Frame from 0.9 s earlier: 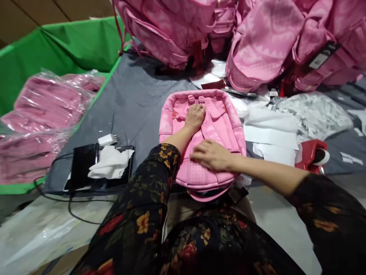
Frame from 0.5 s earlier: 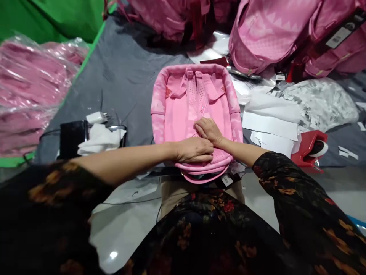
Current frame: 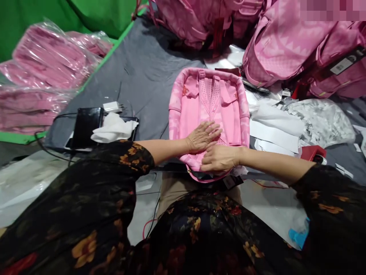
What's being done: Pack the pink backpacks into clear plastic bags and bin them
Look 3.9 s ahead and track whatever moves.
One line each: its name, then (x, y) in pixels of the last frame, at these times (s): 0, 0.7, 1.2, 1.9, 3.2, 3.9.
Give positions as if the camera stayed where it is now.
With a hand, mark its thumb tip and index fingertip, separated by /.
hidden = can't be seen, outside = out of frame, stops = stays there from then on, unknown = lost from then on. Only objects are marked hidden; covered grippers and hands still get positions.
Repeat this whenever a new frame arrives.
pink backpack: (209, 122) (204, 141) (204, 153) (207, 153) stops
clear plastic bag: hidden hidden hidden (243, 94) (224, 121) (227, 115)
left hand: (215, 141)/(219, 134) (208, 150)/(211, 134) (219, 124)/(221, 110) (216, 127)/(219, 113) (224, 142)/(212, 147) (198, 126)/(200, 112)
right hand: (205, 167)/(203, 166) (199, 166)/(200, 165) (217, 119)/(215, 116) (237, 92)/(239, 96) (223, 153)/(227, 143) (218, 128)/(223, 127)

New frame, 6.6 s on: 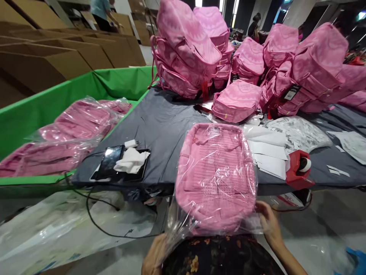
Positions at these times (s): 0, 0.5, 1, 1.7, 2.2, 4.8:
pink backpack: (216, 177) (190, 150) (191, 141) (191, 141) (191, 141) (191, 134)
clear plastic bag: (216, 185) (192, 154) (197, 156) (198, 157) (198, 157) (197, 149)
right hand: (256, 217)/(250, 209) (234, 164)/(232, 165) (231, 181)/(235, 180) (230, 185)/(228, 181) (237, 202)/(235, 198) unknown

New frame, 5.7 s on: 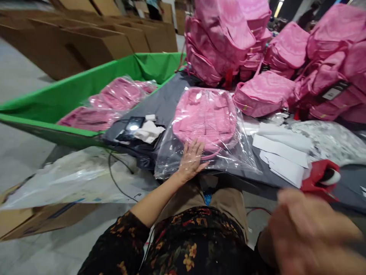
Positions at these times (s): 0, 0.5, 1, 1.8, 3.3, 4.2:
clear plastic bag: (206, 134) (209, 135) (209, 131) (205, 134) (206, 125) (214, 123)
left hand: (209, 162)/(207, 146) (213, 146)/(222, 141) (176, 166)/(170, 158) (148, 170)/(153, 171) (167, 142)/(167, 145) (199, 146)/(196, 149)

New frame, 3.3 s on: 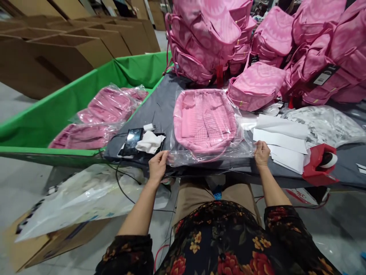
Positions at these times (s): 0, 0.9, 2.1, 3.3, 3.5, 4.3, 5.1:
clear plastic bag: (207, 128) (210, 126) (196, 126) (207, 126) stops
left hand: (170, 149)/(170, 152) (202, 148)/(200, 150) (204, 150)/(200, 152) (202, 147)/(200, 151) (203, 147)/(201, 151) (189, 146)/(189, 147) (190, 146)/(187, 148)
right hand: (259, 139)/(254, 145) (261, 140)/(255, 144) (330, 171)/(328, 177) (218, 141)/(222, 136) (215, 152)/(219, 146) (325, 163)/(333, 173) (330, 181)/(336, 189)

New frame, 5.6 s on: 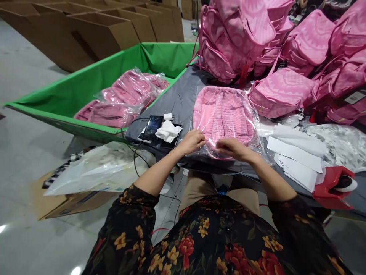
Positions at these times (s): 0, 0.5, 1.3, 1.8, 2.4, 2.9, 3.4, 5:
pink backpack: (223, 121) (225, 121) (224, 122) (233, 124) (145, 5) (173, 60) (173, 60) hidden
clear plastic bag: (223, 125) (225, 124) (224, 125) (233, 127) (145, 8) (173, 60) (173, 60) hidden
pink backpack: (281, 93) (281, 93) (281, 93) (281, 93) (281, 93) (281, 92) (284, 86) hidden
left hand: (206, 142)/(203, 144) (205, 141)/(204, 143) (199, 128)/(195, 122) (215, 131)/(208, 120) (174, 95)/(185, 95) (212, 151)/(215, 148) (213, 147)/(213, 143) unknown
right hand: (216, 150)/(220, 152) (211, 141)/(211, 131) (233, 147)/(237, 134) (242, 152)/(253, 143) (180, 54)/(182, 55) (285, 100)/(281, 109) (298, 52)/(298, 56) (323, 147)/(322, 147)

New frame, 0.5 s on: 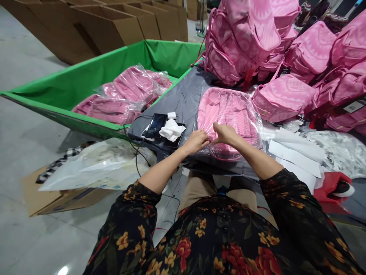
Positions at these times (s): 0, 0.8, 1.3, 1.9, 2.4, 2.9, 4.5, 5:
pink backpack: (228, 122) (227, 123) (236, 126) (158, 4) (181, 60) (181, 60) hidden hidden
clear plastic bag: (228, 125) (227, 126) (236, 129) (158, 8) (181, 60) (181, 60) hidden hidden
left hand: (208, 142)/(207, 144) (203, 129)/(199, 123) (220, 132)/(212, 121) (183, 94)/(191, 95) (214, 152)/(217, 149) (216, 148)/(216, 144) unknown
right hand: (214, 142)/(214, 131) (237, 149)/(241, 137) (245, 154)/(255, 145) (193, 56)/(194, 56) (287, 105)/(283, 113) (303, 60)/(303, 64) (321, 152)/(321, 152) (319, 154)/(319, 155)

